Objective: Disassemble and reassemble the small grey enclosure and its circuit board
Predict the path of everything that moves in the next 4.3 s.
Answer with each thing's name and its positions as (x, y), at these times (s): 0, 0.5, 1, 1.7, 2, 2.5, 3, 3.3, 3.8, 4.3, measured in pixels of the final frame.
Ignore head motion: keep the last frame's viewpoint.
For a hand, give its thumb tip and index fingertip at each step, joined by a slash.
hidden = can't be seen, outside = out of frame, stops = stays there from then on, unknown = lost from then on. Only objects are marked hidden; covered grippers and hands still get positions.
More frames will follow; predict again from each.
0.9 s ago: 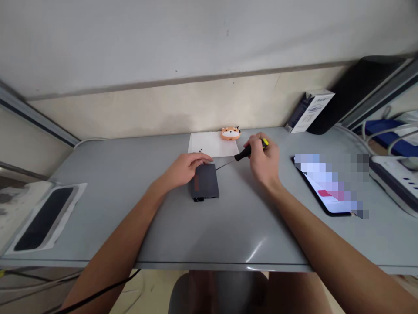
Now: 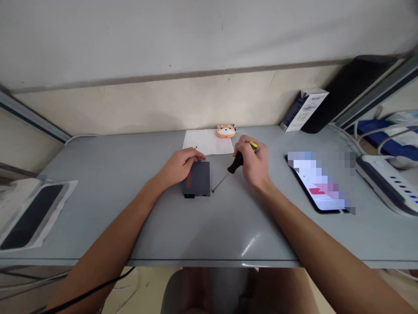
black and yellow screwdriver: (236, 163) (252, 149) (253, 145) (255, 146) (255, 146) (262, 152) (248, 166) (264, 158) (228, 171) (251, 158)
grey enclosure cover with orange logo: (198, 179) (198, 180) (198, 180) (198, 180) (198, 180) (198, 179) (214, 182) (218, 176) (219, 175) (238, 172)
tiny black screw: (213, 191) (218, 168) (194, 144) (192, 145) (191, 150) stops
left hand: (194, 156)/(205, 162) (217, 170)/(216, 172) (197, 143)/(197, 147) (194, 144)/(194, 148) (194, 142)/(192, 149) (185, 191)/(196, 173) (204, 195)/(204, 172) (210, 192)/(209, 171) (207, 194)/(210, 165) (202, 189)/(207, 165)
right hand: (238, 145)/(237, 158) (261, 131)/(257, 143) (264, 131)/(259, 140) (263, 133)/(262, 140) (265, 133)/(263, 140) (271, 129)/(270, 140) (246, 149)/(255, 161) (273, 139)/(271, 153) (227, 156)/(233, 171) (255, 140)/(254, 154)

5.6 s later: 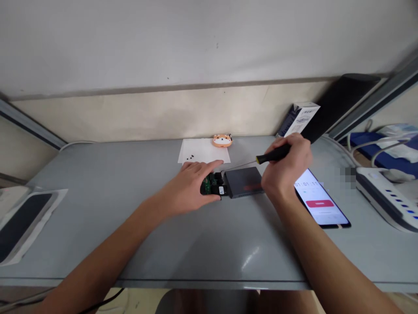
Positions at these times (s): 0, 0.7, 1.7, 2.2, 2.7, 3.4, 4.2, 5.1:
black and yellow screwdriver: hidden (235, 173) (246, 164) (262, 154) (257, 160) (246, 163) (254, 161) (235, 159)
green circuit board: (212, 184) (210, 225) (210, 219) (210, 219) (210, 219) (210, 219) (214, 218) (211, 214)
tiny metal screw: hidden (219, 187) (211, 184) (215, 155) (212, 158) stops
left hand: (217, 197)/(222, 164) (219, 242)/(221, 209) (207, 184)/(208, 188) (214, 154)/(214, 158) (187, 158)/(191, 159) (183, 178)/(186, 179) (223, 229)/(219, 207) (179, 168)/(169, 179)

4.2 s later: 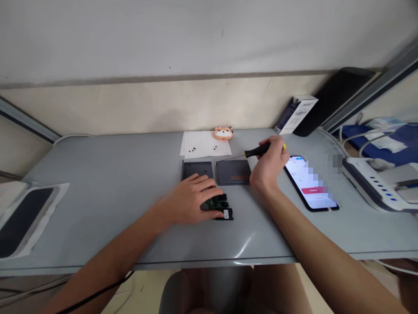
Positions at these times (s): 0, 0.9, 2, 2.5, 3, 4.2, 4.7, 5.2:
black and yellow screwdriver: (255, 152) (238, 149) (254, 197) (240, 184) (227, 171) (237, 142) (240, 142) (239, 150)
green circuit board: (217, 206) (217, 201) (218, 201) (210, 177) (204, 169) (205, 174) stops
tiny metal screw: (214, 149) (214, 149) (214, 149) (214, 149) (214, 149) (214, 149) (207, 151) (207, 166)
left hand: (227, 215)/(221, 195) (181, 159)/(172, 171) (180, 158)/(176, 167) (181, 167)/(183, 168) (181, 170)/(185, 167) (207, 183)/(207, 163) (206, 183)/(207, 164) (205, 182)/(206, 166)
right hand: (271, 137)/(263, 147) (246, 144)/(238, 144) (237, 198)/(225, 185) (216, 191)/(212, 176) (208, 177)/(207, 169) (244, 121)/(237, 140) (253, 118)/(238, 140) (249, 129)/(241, 144)

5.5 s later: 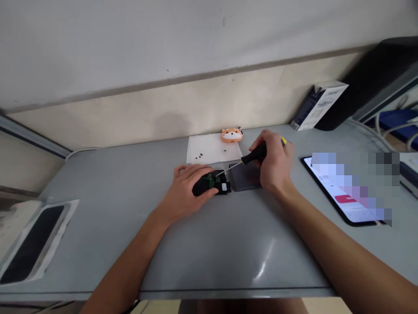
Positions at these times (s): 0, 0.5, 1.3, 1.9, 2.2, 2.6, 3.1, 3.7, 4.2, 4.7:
black and yellow screwdriver: (253, 156) (248, 158) (249, 158) (253, 157) (249, 159) (254, 156) (247, 159) (246, 159) (238, 162) (236, 159)
left hand: (215, 187)/(215, 174) (211, 179)/(209, 181) (204, 174)/(204, 179) (207, 177)/(207, 182) (206, 177)/(207, 182) (206, 177)/(207, 182) (207, 178)/(207, 181) (215, 185)/(213, 171) (217, 188)/(218, 175) (218, 189)/(218, 176)
right hand: (260, 133)/(254, 152) (256, 134)/(247, 154) (258, 134)/(248, 152) (262, 134)/(253, 152) (259, 137)/(249, 154) (263, 135)/(253, 151) (254, 131)/(247, 156) (256, 133)/(247, 149) (237, 141)/(241, 154) (227, 141)/(239, 156)

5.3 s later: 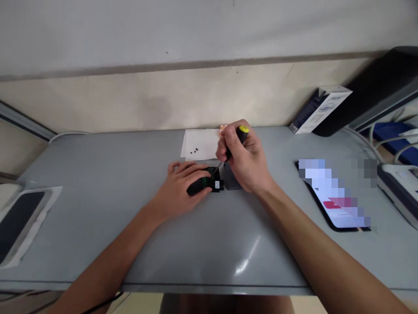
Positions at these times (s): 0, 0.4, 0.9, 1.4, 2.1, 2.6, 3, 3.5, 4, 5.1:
black and yellow screwdriver: (230, 150) (232, 151) (239, 153) (234, 153) (226, 149) (228, 148) (234, 148) (232, 146) (230, 149) (233, 146)
right hand: (228, 125)/(224, 137) (229, 129)/(236, 140) (245, 117)/(242, 138) (239, 122)/(235, 144) (244, 118)/(231, 133) (244, 116)/(231, 133) (252, 113)/(230, 132) (250, 113)/(233, 132) (244, 117)/(230, 132) (236, 124)/(232, 137)

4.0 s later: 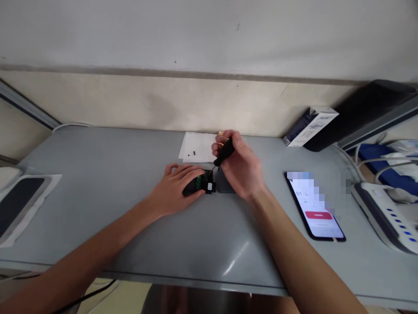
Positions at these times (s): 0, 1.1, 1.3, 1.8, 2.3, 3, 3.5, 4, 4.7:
black and yellow screwdriver: (223, 154) (226, 152) (242, 144) (248, 142) (243, 143) (228, 148) (224, 150) (223, 152) (220, 154)
tiny metal screw: hidden (217, 151) (217, 151) (216, 150) (215, 152) (194, 163) (192, 168) stops
left hand: (203, 188)/(205, 174) (204, 188)/(205, 181) (206, 187)/(207, 181) (200, 183)/(205, 180) (186, 167)/(192, 163) (190, 172)/(193, 164) (189, 169)/(191, 170) (188, 172)/(191, 168) (185, 169)/(192, 170)
right hand: (237, 128)/(225, 139) (230, 133)/(227, 144) (262, 127)/(247, 141) (266, 129)/(255, 139) (263, 128)/(251, 138) (246, 128)/(233, 142) (240, 128)/(228, 146) (240, 131)/(227, 145) (230, 135)/(225, 149)

